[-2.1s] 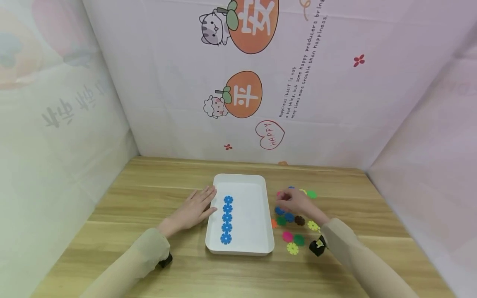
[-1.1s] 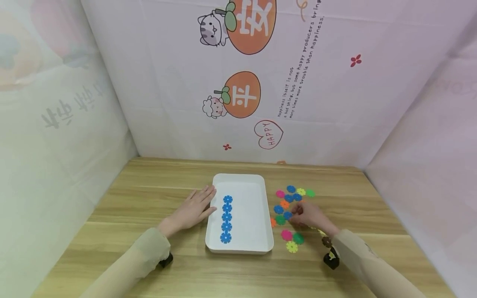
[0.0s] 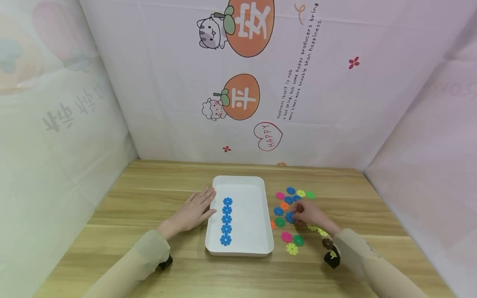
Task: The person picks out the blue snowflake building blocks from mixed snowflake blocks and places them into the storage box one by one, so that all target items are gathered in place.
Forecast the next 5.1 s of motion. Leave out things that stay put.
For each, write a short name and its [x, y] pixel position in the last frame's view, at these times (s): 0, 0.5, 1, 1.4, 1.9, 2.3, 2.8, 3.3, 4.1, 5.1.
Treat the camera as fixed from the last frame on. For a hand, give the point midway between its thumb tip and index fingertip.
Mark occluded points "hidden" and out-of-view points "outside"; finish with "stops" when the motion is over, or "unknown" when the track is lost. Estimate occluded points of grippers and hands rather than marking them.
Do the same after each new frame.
blue snowflake block: [290, 218] [283, 201] [256, 191] [237, 189] [230, 190] stops
right hand: [298, 216] [289, 200] [263, 190] [244, 188] [237, 189] [235, 190] [235, 190] [245, 188] [295, 187] [304, 202]

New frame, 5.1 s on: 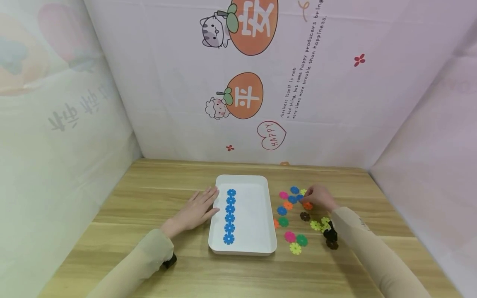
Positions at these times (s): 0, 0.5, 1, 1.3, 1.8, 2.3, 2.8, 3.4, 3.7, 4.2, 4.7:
blue snowflake block: [300, 198] [300, 198] [299, 197] [300, 196] [299, 199] [286, 201] [264, 214] [249, 234] [248, 238] stops
right hand: [308, 202] [308, 201] [307, 201] [307, 200] [306, 197] [294, 200] [272, 211] [257, 230] [255, 233] [257, 231] [274, 208]

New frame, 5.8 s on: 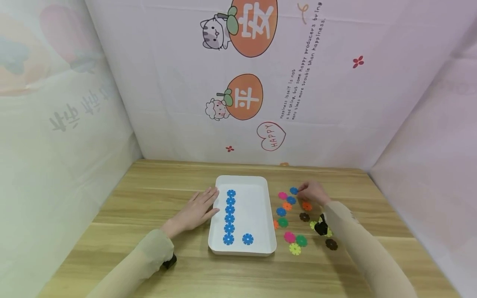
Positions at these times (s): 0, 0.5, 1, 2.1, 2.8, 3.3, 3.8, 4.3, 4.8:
blue snowflake block: [294, 190] [294, 191] [294, 191] [278, 199] [250, 218] [248, 226] stops
right hand: [303, 194] [301, 193] [302, 194] [285, 198] [258, 215] [255, 223] [256, 225] [264, 209] [290, 196]

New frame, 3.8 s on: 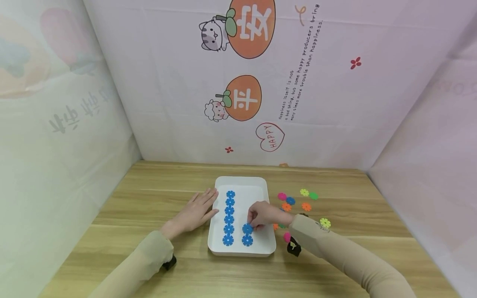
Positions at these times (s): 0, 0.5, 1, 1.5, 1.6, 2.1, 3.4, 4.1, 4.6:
blue snowflake block: [291, 200] [291, 200] [291, 200] [291, 200] [291, 200] [290, 200] [284, 197] [259, 205] [249, 214]
right hand: [255, 225] [263, 209] [290, 197] [298, 199] [297, 200] [296, 202] [291, 196] [266, 203] [256, 211]

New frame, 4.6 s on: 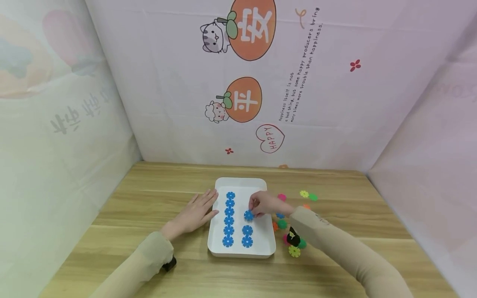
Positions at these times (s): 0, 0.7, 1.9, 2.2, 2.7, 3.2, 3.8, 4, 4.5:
blue snowflake block: [280, 215] [280, 215] [280, 215] [280, 215] [280, 213] [280, 212] [275, 198] [265, 198] [251, 206]
right hand: [256, 212] [255, 216] [289, 213] [291, 216] [286, 215] [287, 213] [281, 196] [272, 196] [258, 203]

